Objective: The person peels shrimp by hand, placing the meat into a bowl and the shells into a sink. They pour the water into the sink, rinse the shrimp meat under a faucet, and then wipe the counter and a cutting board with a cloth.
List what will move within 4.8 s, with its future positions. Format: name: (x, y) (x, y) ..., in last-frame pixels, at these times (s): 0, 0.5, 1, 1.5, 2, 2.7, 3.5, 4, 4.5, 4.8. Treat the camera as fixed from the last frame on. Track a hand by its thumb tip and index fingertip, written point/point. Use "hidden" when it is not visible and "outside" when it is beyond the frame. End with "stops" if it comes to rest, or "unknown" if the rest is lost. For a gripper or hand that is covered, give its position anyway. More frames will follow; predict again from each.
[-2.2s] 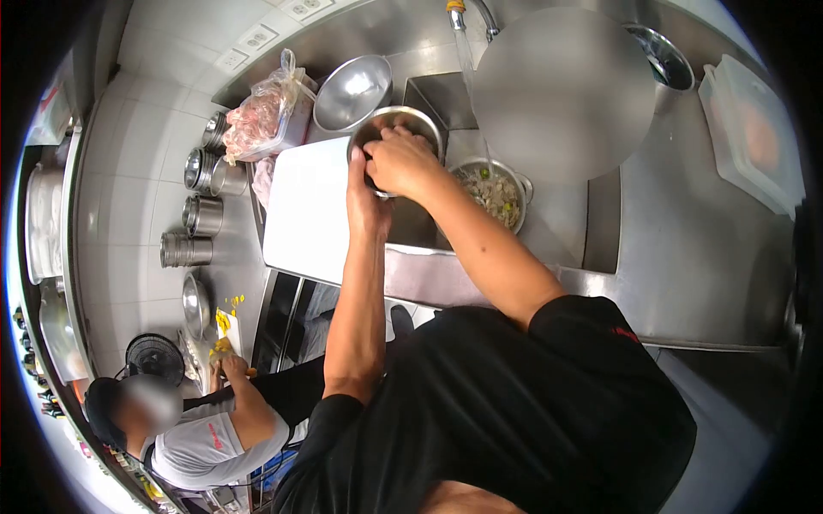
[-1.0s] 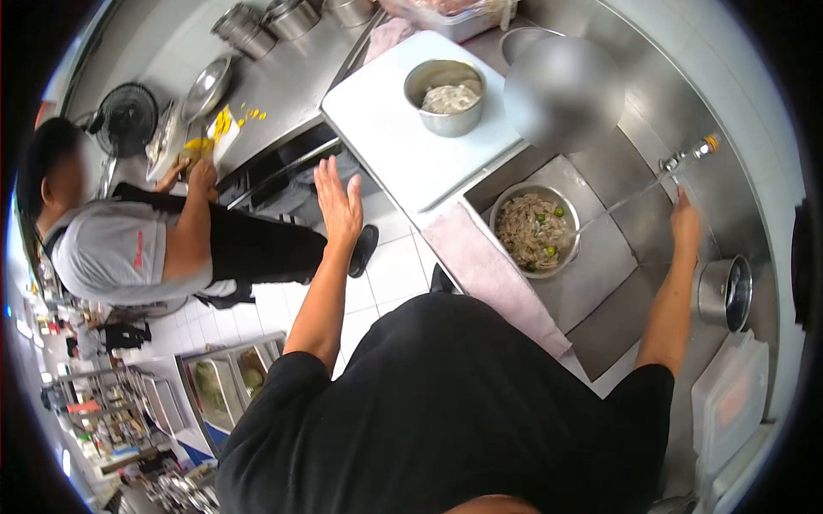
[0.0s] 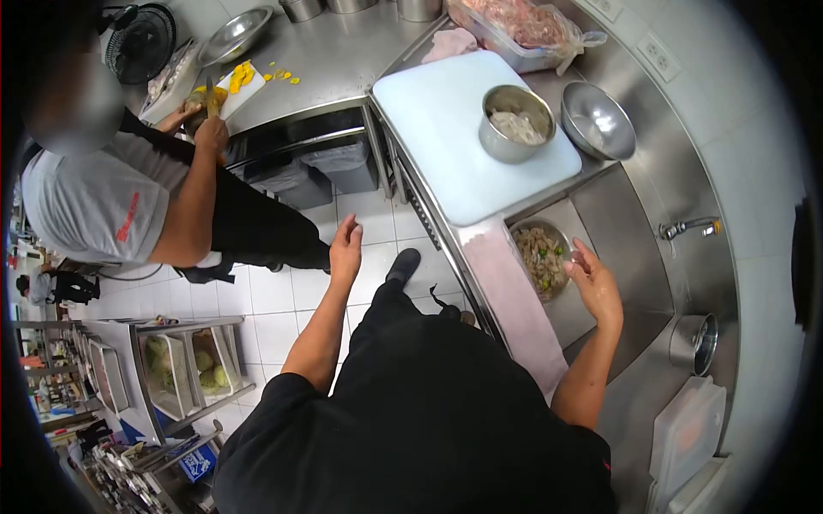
small steel pot of peeled shrimp: (516, 123) (515, 122) (520, 130) (519, 128) (518, 128) (514, 125) (516, 128) (518, 131) (511, 118) (465, 51)
small pink wiping cloth: (450, 45) (450, 45) (450, 45) (450, 45) (463, 41) (385, 31) (323, 73) (336, 27) (392, 30) (362, 60)
left hand: (358, 229)/(353, 217) (416, 119)/(423, 105) (439, 110)/(447, 100) (443, 52)/(448, 50) (461, 55)/(464, 46) (384, 15)/(383, 16) (324, 86)/(327, 68) (342, 28)/(338, 21) (400, 40)/(405, 30) (368, 79)/(370, 56)
right hand: (568, 265)/(577, 238) (505, 151)/(521, 147) (507, 160)/(522, 156) (507, 161)/(524, 157) (507, 158)/(526, 158) (505, 154)/(524, 153) (510, 161)/(527, 160) (509, 167)/(527, 161) (506, 154)/(519, 150) (465, 73)/(479, 73)

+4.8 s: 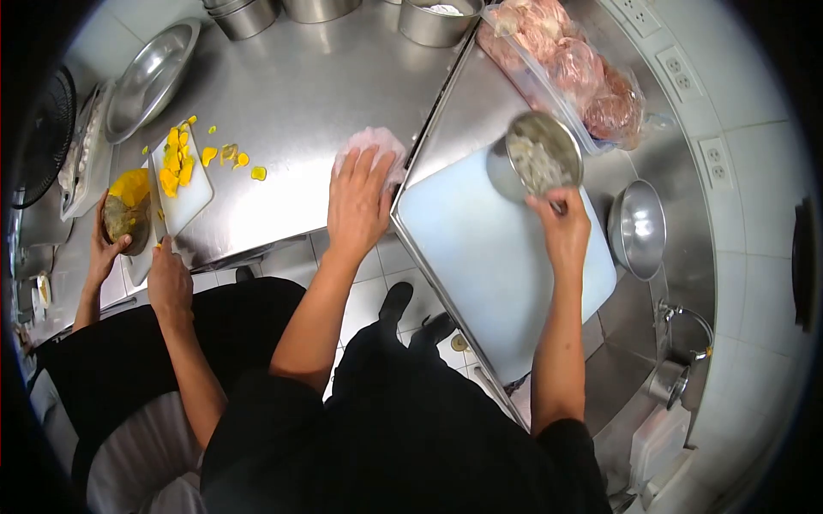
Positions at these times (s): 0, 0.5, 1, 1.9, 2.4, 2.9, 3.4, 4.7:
small steel pot of peeled shrimp: (536, 158) (498, 96) stops
small pink wiping cloth: (372, 152) (375, 158) (482, 213) (621, 325) (575, 180) (631, 343) (533, 189) (563, 311)
left hand: (385, 189)/(390, 153) (375, 176)/(366, 139) (470, 230)/(482, 195) (618, 321)/(616, 295) (566, 200)/(577, 174) (629, 337)/(628, 321) (532, 208)/(549, 179) (549, 322)/(562, 302)
right hand: (533, 199)/(549, 200) (546, 179)/(555, 155) (576, 420)/(581, 412) (565, 448)/(570, 439) stops

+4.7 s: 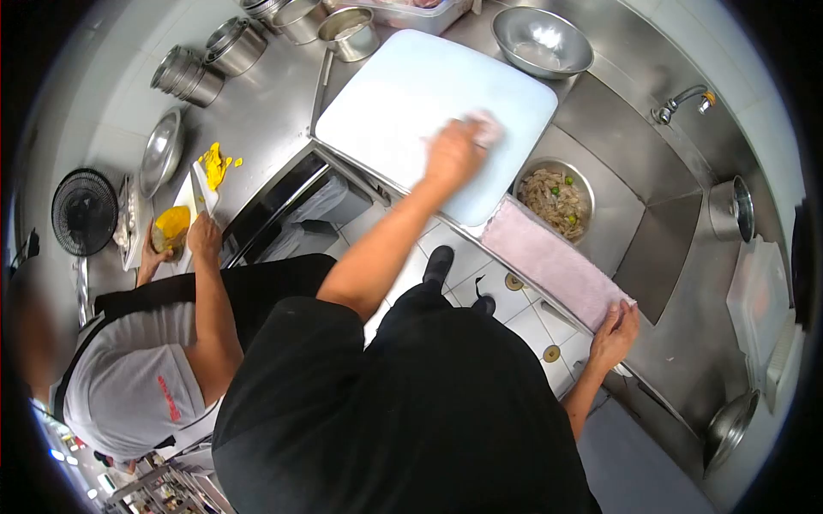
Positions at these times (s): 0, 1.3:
small pink wiping cloth: (480, 128) (583, 177)
left hand: (477, 146)/(476, 123) (573, 153)/(573, 152)
right hand: (615, 307)/(624, 303) (626, 235)/(639, 220)

